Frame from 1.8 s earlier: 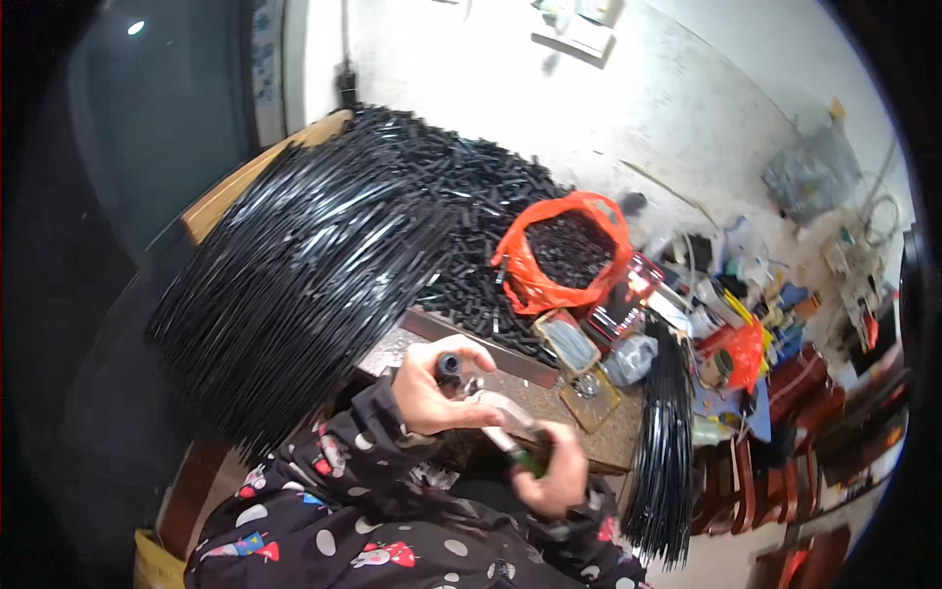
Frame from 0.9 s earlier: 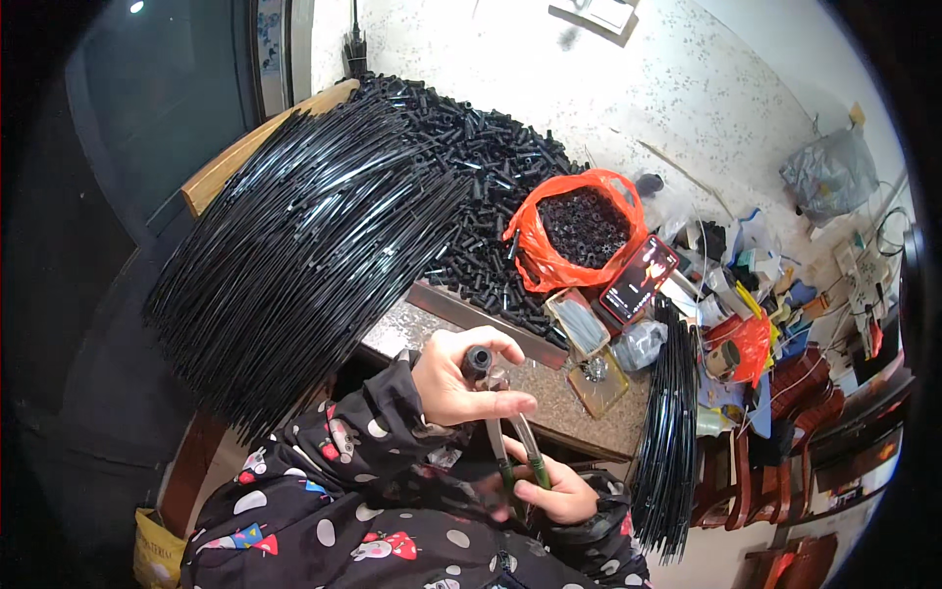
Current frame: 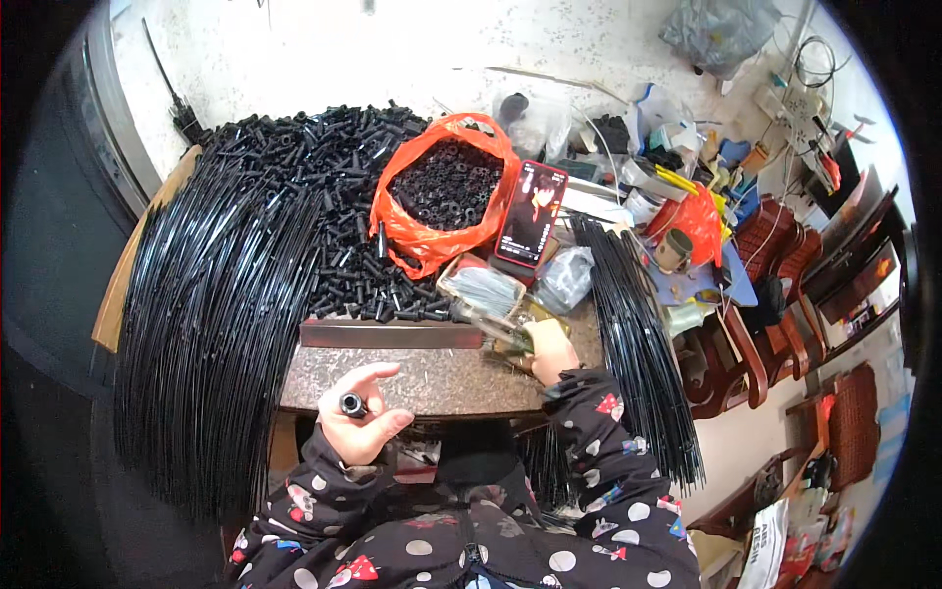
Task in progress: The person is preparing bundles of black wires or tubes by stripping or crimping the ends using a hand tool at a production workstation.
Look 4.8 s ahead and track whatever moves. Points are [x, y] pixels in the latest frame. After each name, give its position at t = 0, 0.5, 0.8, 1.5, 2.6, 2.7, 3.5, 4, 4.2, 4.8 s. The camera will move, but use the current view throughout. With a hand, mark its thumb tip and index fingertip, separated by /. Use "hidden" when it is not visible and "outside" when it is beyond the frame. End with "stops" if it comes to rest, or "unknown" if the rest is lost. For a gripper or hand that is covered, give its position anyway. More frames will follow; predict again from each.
green-handled metal pincers: [500, 330] [506, 307] [546, 300] [557, 348] [552, 340] [553, 339] [476, 390] [466, 434] [467, 429] [448, 427]
black umbrella rib assembly with round hub: [352, 405] [358, 403] [389, 418] [402, 443] [402, 428] [403, 428] [308, 414] [335, 424] [338, 424] [310, 429]
left hand: [410, 413]/[391, 367] [409, 408]/[398, 375] [444, 434]/[432, 385] [454, 467]/[428, 388] [447, 448]/[414, 373] [449, 448]/[415, 374] [360, 434]/[348, 377] [381, 432]/[368, 416] [380, 429]/[367, 414] [357, 430]/[343, 399]
right hand: [533, 343]/[530, 323] [534, 339]/[535, 320] [485, 355]/[498, 348] [424, 452]/[443, 428] [420, 439]/[443, 409] [420, 437]/[443, 409] [458, 475]/[450, 470] [456, 507]/[443, 488] [455, 490]/[446, 468] [429, 491]/[411, 451]

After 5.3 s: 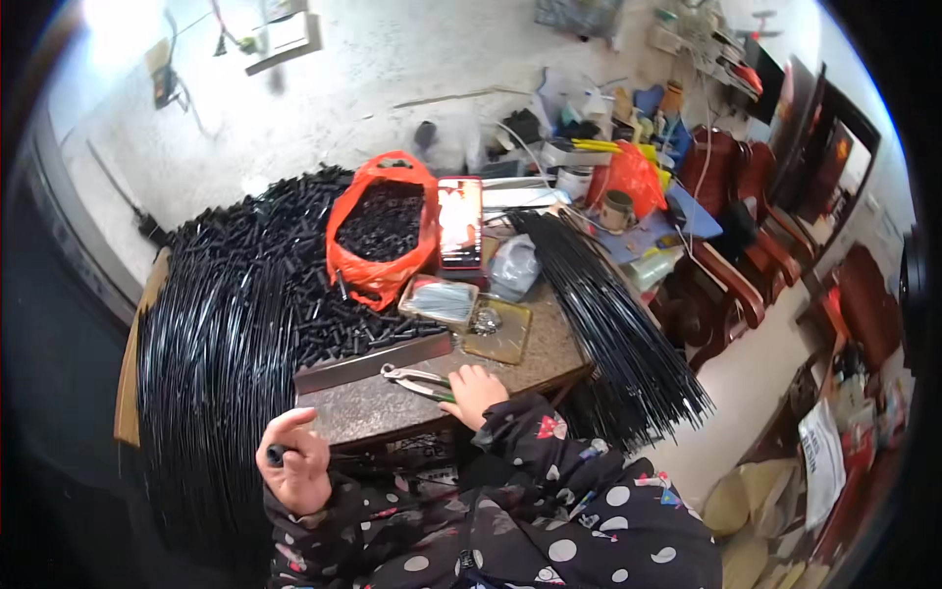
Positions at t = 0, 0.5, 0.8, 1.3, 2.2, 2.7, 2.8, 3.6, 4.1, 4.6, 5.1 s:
black umbrella rib assembly with round hub: [277, 456] [490, 388] [617, 282] hidden hidden hidden hidden hidden hidden hidden hidden
bundle of black umbrella rib assemblies: [611, 324] [611, 324] [595, 307] [587, 331] [663, 161] [713, 254] [722, 273] [674, 411] [620, 431] [639, 421] [611, 289]
left hand: [287, 459]/[300, 409] [200, 394]/[267, 301] [498, 367]/[502, 349] [604, 349]/[567, 350] [631, 261]/[605, 210] [705, 188]/[697, 163] [732, 217]/[732, 190] [660, 426]/[662, 400] [611, 436]/[611, 420] [626, 428]/[625, 407] [594, 225]/[552, 227]
right hand: [443, 406]/[454, 381] [512, 412]/[500, 355] [633, 316]/[642, 284] [611, 336]/[611, 337] [643, 241]/[647, 203] [763, 216]/[771, 176] [758, 230]/[768, 206] [679, 423]/[690, 409] [626, 434]/[642, 423] [640, 430]/[651, 419] [610, 213]/[611, 203]

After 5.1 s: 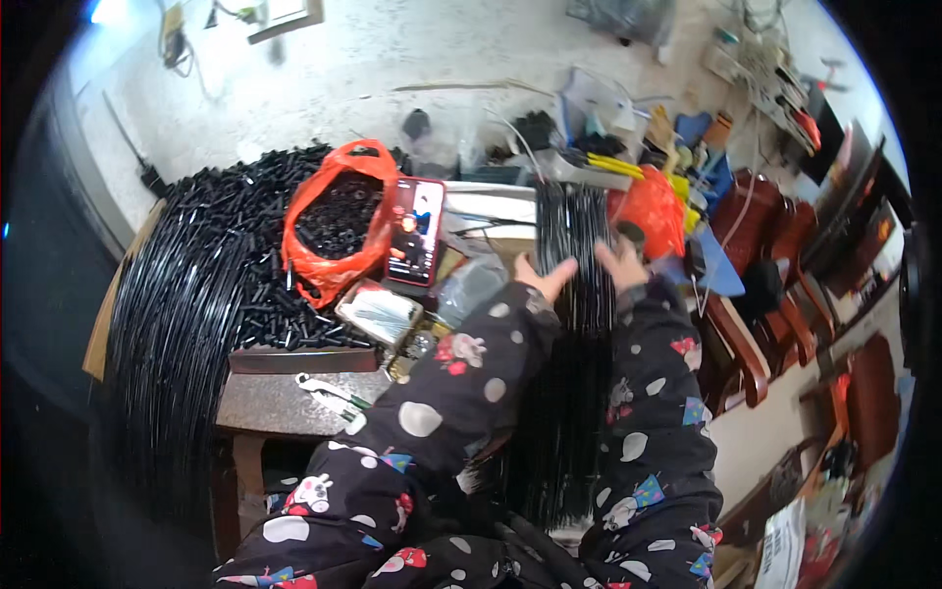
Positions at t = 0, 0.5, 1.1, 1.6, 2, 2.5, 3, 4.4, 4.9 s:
bundle of black umbrella rib assemblies: [570, 339] [558, 370] [514, 373] stops
small bunch of thin black ribs: hidden hidden hidden hidden hidden [103, 299] [176, 205] [282, 342] [232, 332]
left hand: [570, 258]/[526, 248] [566, 352]/[537, 318] [405, 393]/[393, 351] [134, 357]/[130, 354] [139, 348]/[133, 351] [107, 301]/[106, 314] [179, 200]/[185, 205] [96, 286]/[93, 292] [215, 307]/[243, 311]
right hand: [594, 245]/[601, 233] [574, 343]/[590, 312] [585, 325]/[589, 301] [366, 412]/[359, 378] [362, 413]/[342, 404] [369, 411]/[352, 402] [392, 412]/[371, 402] [295, 406]/[295, 399] [268, 417]/[273, 375]

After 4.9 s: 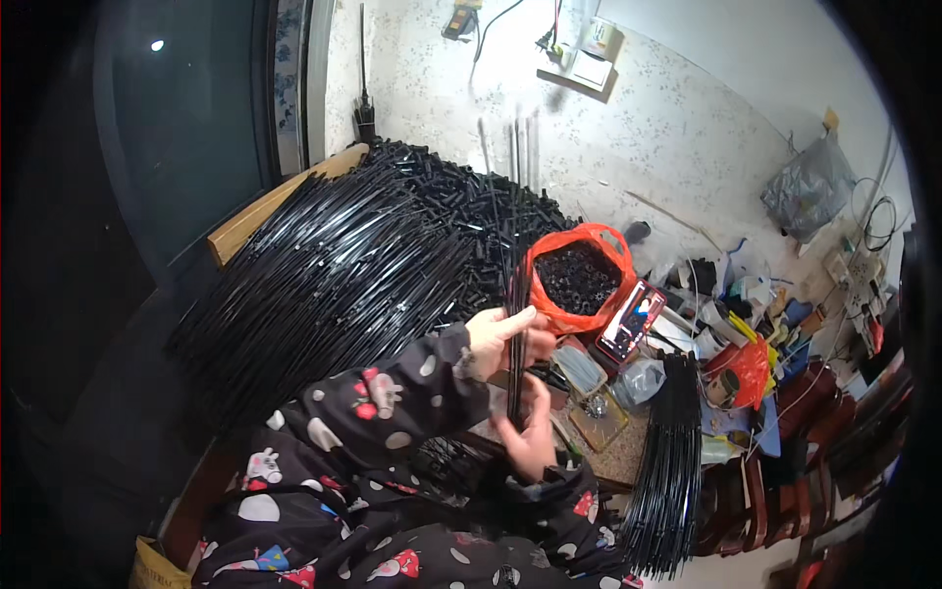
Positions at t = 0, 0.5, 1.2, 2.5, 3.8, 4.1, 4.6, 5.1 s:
small bunch of thin black ribs: [517, 331] [513, 416] [489, 424] [485, 413] [493, 392] [497, 383] [495, 387] [497, 401]
left hand: [531, 308]/[542, 322] [512, 456]/[529, 447] [486, 448]/[505, 387] [489, 447]/[510, 439] [519, 433]/[538, 425] [514, 425]/[533, 412] [523, 402]/[534, 393] [532, 421]/[542, 408]
right hand: [500, 412]/[521, 381] [546, 390]/[488, 399] [607, 399]/[524, 402] [501, 423]/[493, 394] [548, 347]/[540, 325] [576, 376]/[580, 372] [560, 403]/[556, 388] [561, 430]/[559, 406]

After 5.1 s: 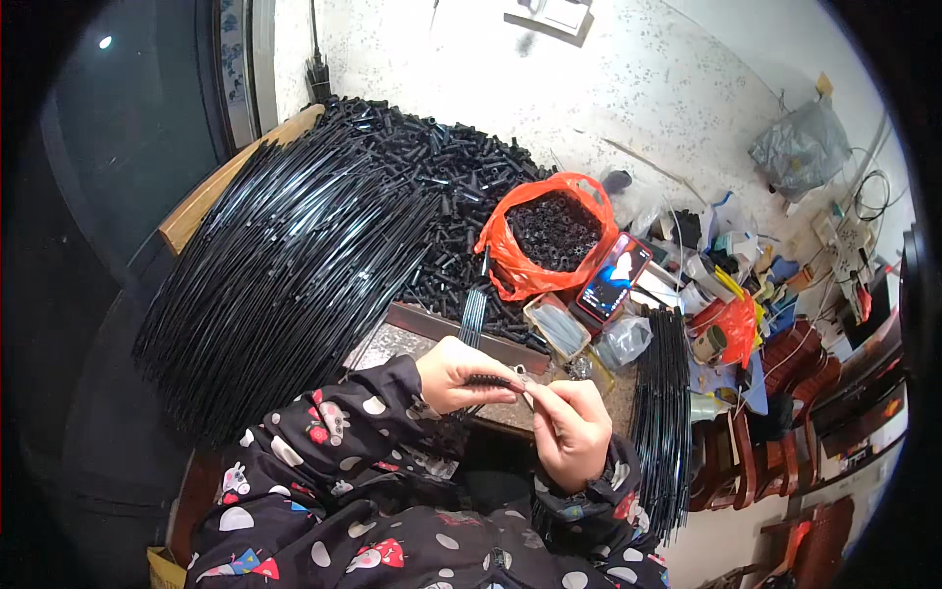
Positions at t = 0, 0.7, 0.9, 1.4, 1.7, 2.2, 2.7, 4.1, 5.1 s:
small bunch of thin black ribs: [468, 380] [462, 381] [463, 380] [449, 414] [446, 405] hidden hidden [442, 404] [442, 402]
thin silver wire: [521, 386] [504, 398] [481, 390] [451, 439] stops
left hand: [510, 400]/[519, 384] [501, 420]/[519, 400] [490, 423]/[507, 390] [436, 432]/[468, 383] [430, 425]/[460, 392] unknown
right hand: [542, 409]/[539, 384] [534, 411]/[518, 388] [511, 404]/[492, 374] [513, 351]/[509, 347] [557, 332]/[560, 330] [501, 343]/[495, 334] [510, 334]/[507, 327] [508, 345]/[501, 337] [555, 332]/[560, 328]

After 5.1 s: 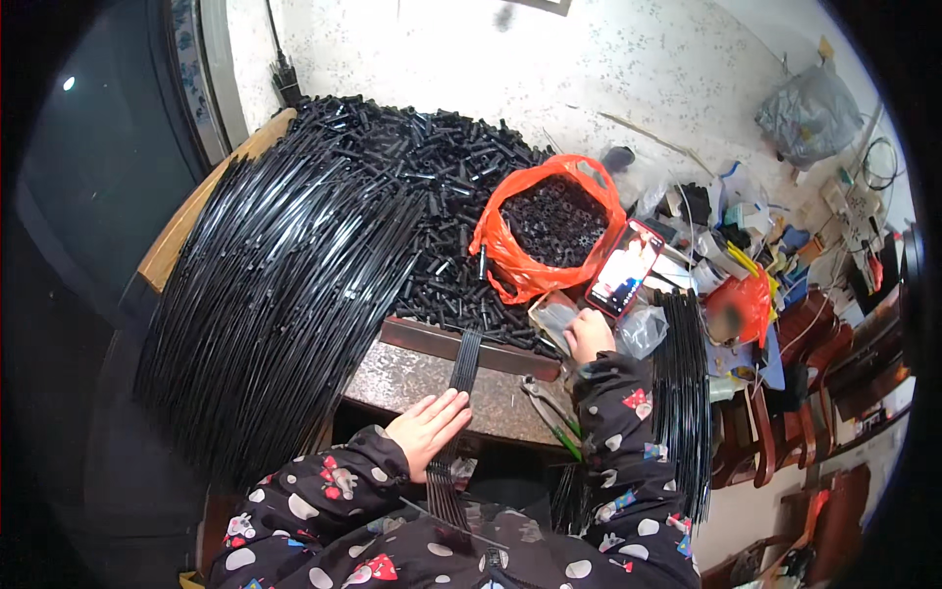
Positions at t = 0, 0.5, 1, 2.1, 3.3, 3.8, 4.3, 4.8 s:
small bunch of thin black ribs: [450, 424] [452, 433] [449, 437] [449, 435] [453, 433] [458, 423] [463, 471] [448, 411]
thin silver wire: [452, 524] [452, 524] [452, 524] [452, 524] [452, 524] [452, 524] [500, 565] hidden
left hand: [445, 471]/[468, 412] [440, 481]/[467, 423] [440, 477]/[468, 423] [431, 472]/[468, 421] [439, 482]/[468, 421] [459, 489]/[469, 421] [467, 484]/[481, 434] [451, 379]/[457, 394]
right hand: [566, 333]/[570, 329] [567, 333]/[570, 329] [510, 358]/[502, 348] [509, 353]/[501, 347] [529, 357]/[515, 350] [497, 365]/[494, 336] [593, 560]/[558, 548] [468, 455]/[448, 443]

